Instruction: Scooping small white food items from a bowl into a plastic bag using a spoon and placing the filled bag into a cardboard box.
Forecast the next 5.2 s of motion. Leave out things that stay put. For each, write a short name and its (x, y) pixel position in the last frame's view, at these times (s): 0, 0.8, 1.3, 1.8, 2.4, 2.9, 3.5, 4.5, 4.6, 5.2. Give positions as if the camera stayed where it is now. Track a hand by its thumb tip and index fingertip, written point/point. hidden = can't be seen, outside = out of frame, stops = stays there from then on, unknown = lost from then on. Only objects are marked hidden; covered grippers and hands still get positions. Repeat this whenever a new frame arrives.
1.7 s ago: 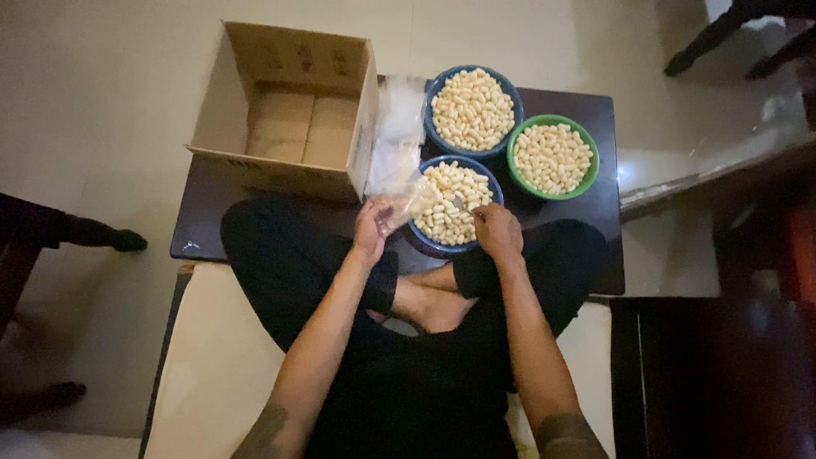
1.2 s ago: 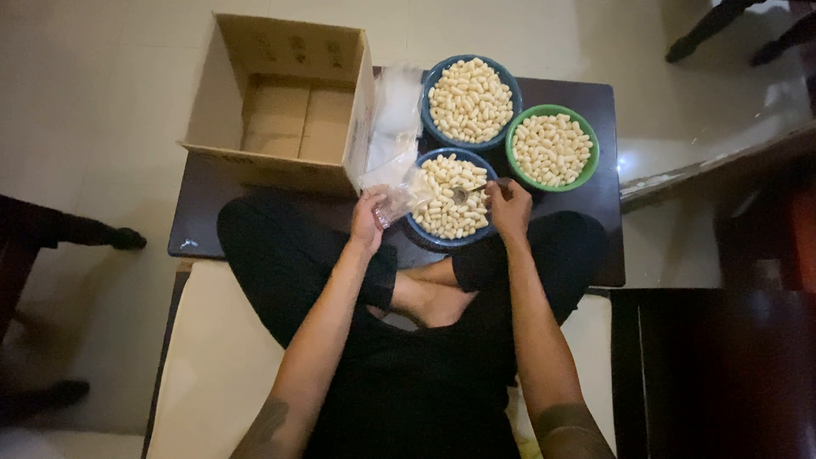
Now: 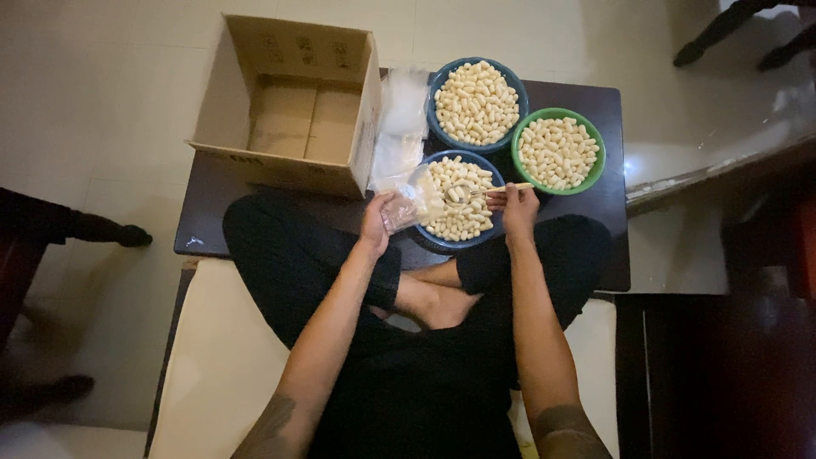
metal spoon: (485, 191) (491, 189) (440, 195) (448, 195) (470, 197) (466, 195) (470, 191) (488, 188) stops
right hand: (512, 183)/(508, 188) (521, 182)/(515, 187) (450, 189)/(445, 197) (469, 190)/(466, 198) (487, 190)/(485, 197) (482, 189)/(481, 192) (491, 183)/(491, 189) (510, 184)/(507, 187) stops

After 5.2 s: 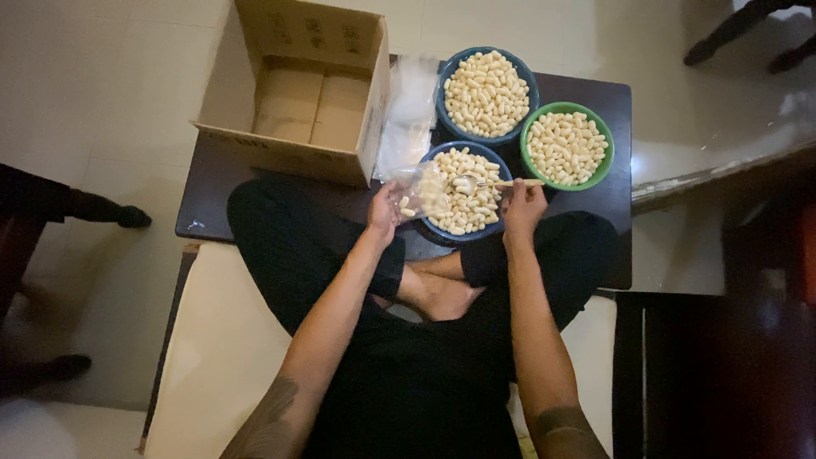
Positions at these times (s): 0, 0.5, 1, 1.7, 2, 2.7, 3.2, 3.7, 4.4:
clear plastic bag: (416, 196) (428, 201) (423, 196) (396, 186) (404, 187) (416, 195) (426, 196) (410, 185) (406, 187)
metal spoon: (496, 184) (448, 188) (461, 187) (482, 182) (473, 190) (496, 181) (448, 172) (496, 172) (479, 189)
left hand: (394, 179)/(405, 184) (405, 184)/(421, 189) (398, 182)/(415, 187) (376, 175)/(392, 178) (381, 174)/(397, 177) (392, 176)/(411, 185) (400, 176)/(415, 184) (383, 171)/(399, 177) (365, 165)/(395, 174)
right hand: (520, 180)/(516, 184) (463, 183)/(457, 191) (479, 185)/(476, 196) (502, 176)/(498, 181) (487, 182)/(486, 187) (520, 172)/(521, 177) (461, 170)/(458, 174) (523, 168)/(519, 172) (496, 186)/(494, 188)

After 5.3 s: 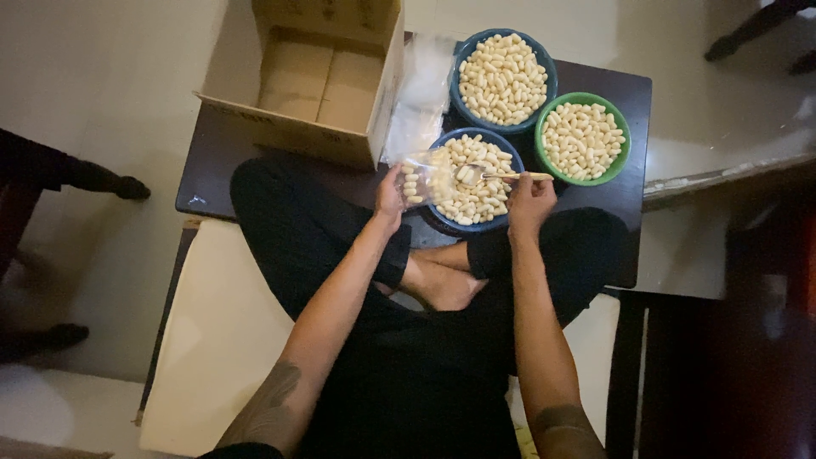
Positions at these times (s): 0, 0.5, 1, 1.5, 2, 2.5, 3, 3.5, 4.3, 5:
metal spoon: (501, 176) (475, 176) (486, 183) (492, 181) (503, 175) (495, 174) (480, 166) (492, 169) (492, 173) (499, 165)
right hand: (524, 175)/(523, 179) (489, 174)/(487, 178) (502, 180)/(501, 184) (508, 178)/(506, 179) (522, 173)/(522, 177) (517, 171)/(517, 176) (495, 163)/(494, 168) (510, 170)/(503, 174) (515, 170)/(514, 175) (524, 162)/(525, 168)

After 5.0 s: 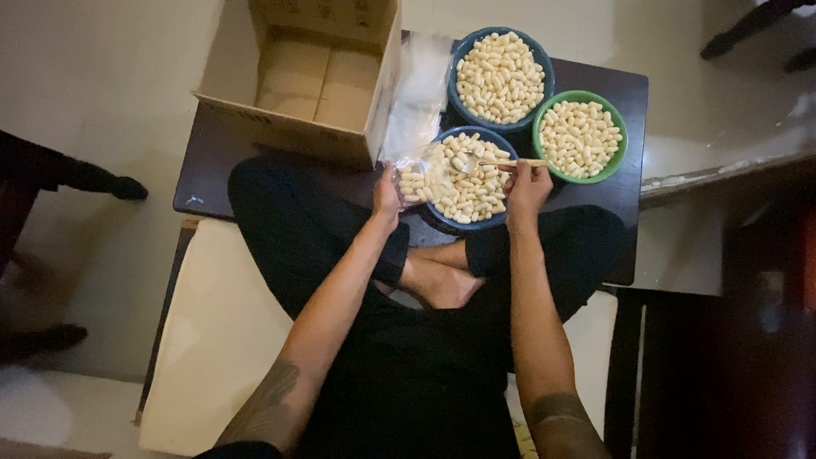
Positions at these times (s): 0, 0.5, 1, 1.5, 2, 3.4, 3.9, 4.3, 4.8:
metal spoon: (497, 162) (468, 159) (509, 157) (485, 172) (498, 170) (505, 171) (485, 171) (499, 149) (498, 165)
left hand: (388, 164)/(402, 172) (394, 163)/(410, 169) (386, 159)/(408, 163) (391, 154)/(409, 160) (391, 155)/(409, 160) (394, 156)/(413, 163) stops
right hand: (523, 159)/(523, 165) (487, 158)/(481, 162) (529, 158)/(525, 164) (495, 171)/(493, 180) (521, 168)/(518, 172) (529, 170)/(526, 172) (506, 169)/(504, 172) (521, 149)/(515, 152) (515, 161)/(511, 165)

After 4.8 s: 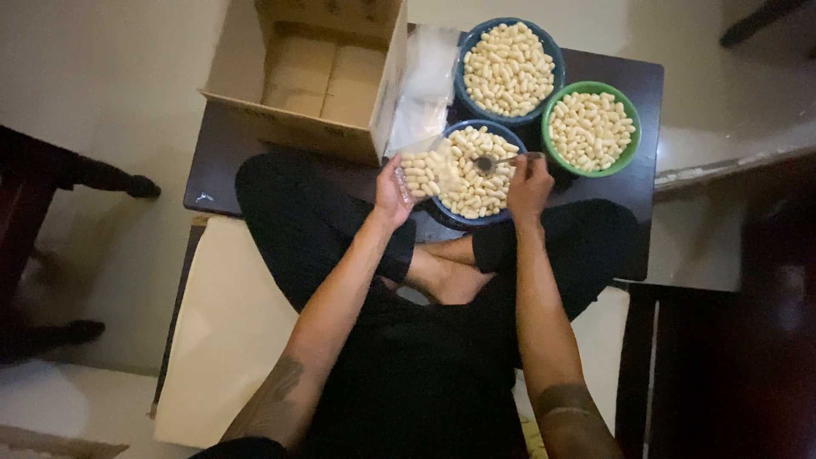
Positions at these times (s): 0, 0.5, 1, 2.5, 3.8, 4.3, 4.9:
left hand: (398, 151)/(420, 158) (396, 150)/(415, 155) (405, 153)/(426, 159) (417, 157)/(421, 163) (410, 155)/(424, 163) (412, 156)/(427, 159) (399, 146)/(419, 148)
right hand: (523, 155)/(519, 159) (523, 163)/(522, 165) (538, 153)/(535, 155) (512, 168)/(510, 170) (525, 163)/(524, 165) (511, 148)/(507, 155) (530, 163)/(527, 164)

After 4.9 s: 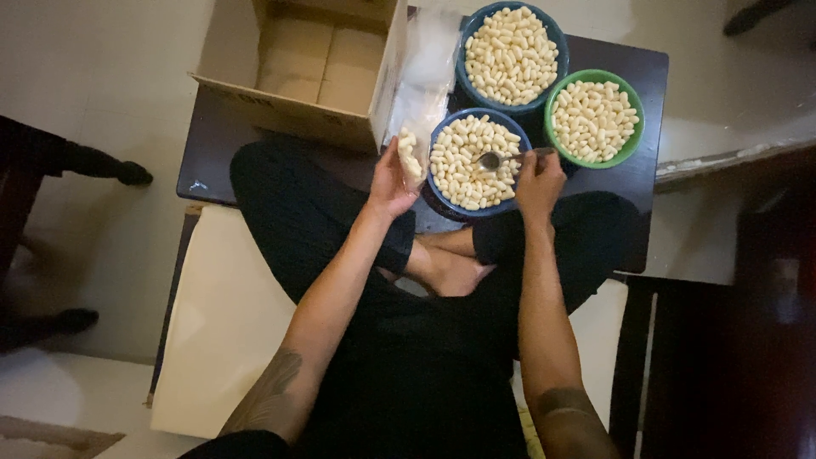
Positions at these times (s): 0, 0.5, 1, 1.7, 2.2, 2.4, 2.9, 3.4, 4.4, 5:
clear plastic bag: (411, 154) (421, 150) (437, 165) (435, 160) (435, 155) (436, 155) (431, 157) (433, 156) (434, 157) (426, 155)
metal spoon: (511, 157) (495, 161) (512, 156) (491, 149) (530, 147) (503, 163) (493, 167) (492, 163) (500, 155) (537, 137)
left hand: (398, 133)/(418, 136) (395, 135)/(415, 135) (409, 143)/(422, 157) (419, 150)/(426, 149) (432, 165)/(425, 143) (427, 161)/(424, 147) (407, 142)/(419, 146) (406, 141)/(420, 144) (404, 140)/(425, 143) (401, 134)/(424, 135)
right hand: (533, 152)/(530, 153) (514, 157)/(513, 157) (536, 155)/(535, 156) (508, 145)/(503, 152) (554, 142)/(549, 143) (520, 156)/(518, 160) (509, 160)/(509, 160) (512, 157)/(509, 158) (523, 151)/(516, 153) (567, 138)/(559, 140)

